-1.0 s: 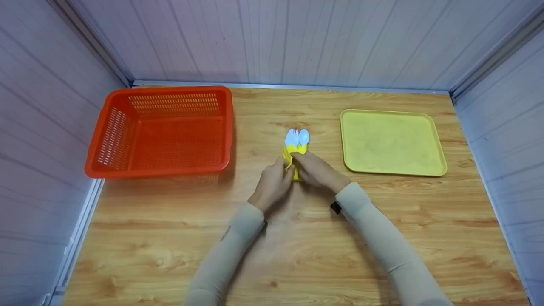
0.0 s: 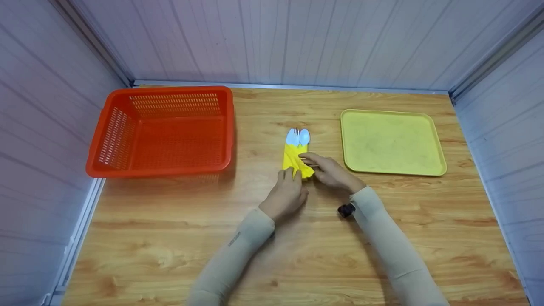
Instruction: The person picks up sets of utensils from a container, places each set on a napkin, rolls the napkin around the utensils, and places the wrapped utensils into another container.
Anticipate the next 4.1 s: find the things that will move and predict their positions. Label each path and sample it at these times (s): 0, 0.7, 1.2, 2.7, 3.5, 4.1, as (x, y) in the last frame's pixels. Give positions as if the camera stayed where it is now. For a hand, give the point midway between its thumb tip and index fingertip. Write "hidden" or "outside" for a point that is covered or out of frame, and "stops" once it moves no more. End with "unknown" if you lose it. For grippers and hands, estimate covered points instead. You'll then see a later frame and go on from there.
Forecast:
left hand: (299, 179) (300, 181) (299, 179) (293, 164) (293, 163) (289, 166)
right hand: (304, 162) (302, 169) (305, 168) (307, 172) (306, 172) (303, 176)

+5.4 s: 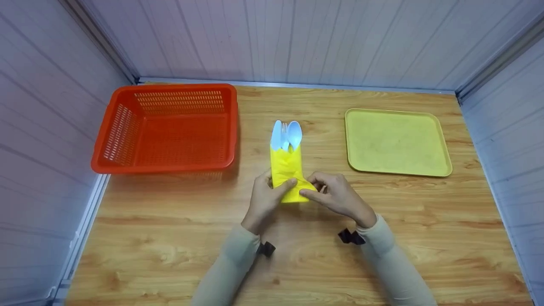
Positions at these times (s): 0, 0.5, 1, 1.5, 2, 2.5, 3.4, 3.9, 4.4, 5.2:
yellow napkin bundle with plastic cutlery: (287, 163) (285, 163) (280, 157) (283, 154) (289, 154) (288, 156) (244, 127) (207, 120) (215, 133) (218, 136)
left hand: (290, 173) (290, 173) (287, 164) (290, 160) (293, 164) (293, 166) (247, 141) (207, 131) (210, 141) (215, 144)
right hand: (301, 190) (305, 185) (298, 172) (299, 167) (302, 174) (301, 177) (303, 176) (302, 179) (301, 182) (297, 184)

